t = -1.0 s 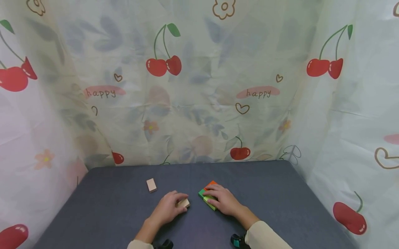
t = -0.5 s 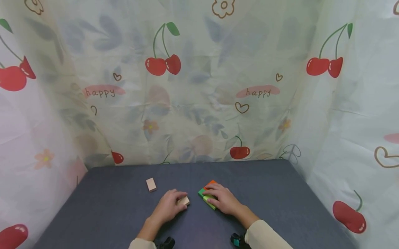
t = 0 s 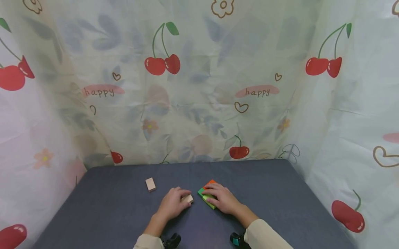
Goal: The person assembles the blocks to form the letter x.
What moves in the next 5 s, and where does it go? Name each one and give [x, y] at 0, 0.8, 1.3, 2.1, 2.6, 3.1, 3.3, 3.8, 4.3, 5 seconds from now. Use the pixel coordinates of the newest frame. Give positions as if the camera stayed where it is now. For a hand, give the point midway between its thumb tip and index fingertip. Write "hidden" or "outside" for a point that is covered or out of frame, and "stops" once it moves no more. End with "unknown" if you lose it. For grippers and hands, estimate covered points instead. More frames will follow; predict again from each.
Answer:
natural wood rectangular block: [187, 200] [192, 199] [196, 198] [196, 198] [196, 198] [196, 198] [197, 197] [194, 200] stops
left hand: [192, 195] [197, 194] [200, 193] [200, 193] [200, 193] [200, 191] [199, 190] [194, 187] [187, 182] [178, 185]

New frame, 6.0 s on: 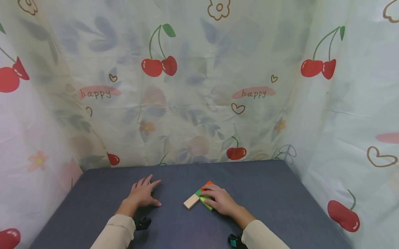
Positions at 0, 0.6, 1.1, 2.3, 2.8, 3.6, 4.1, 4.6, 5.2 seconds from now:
pale pink rectangular block: hidden [150, 190] [151, 191] [152, 195] [152, 195] [153, 192] [156, 190] [166, 186] [178, 185]
left hand: [162, 189] [159, 192] [157, 192] [156, 194] [156, 194] [158, 189] [160, 188] [169, 184] [182, 182]

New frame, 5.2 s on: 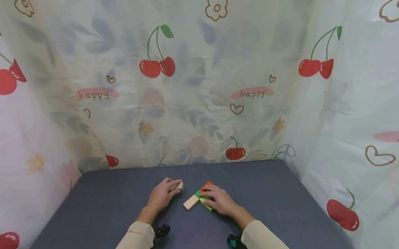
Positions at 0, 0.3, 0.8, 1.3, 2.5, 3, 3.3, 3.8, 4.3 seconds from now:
pale pink rectangular block: [178, 186] [183, 190] [187, 189] [192, 190] stops
left hand: [182, 183] [186, 186] [190, 187] [194, 188] [197, 192] stops

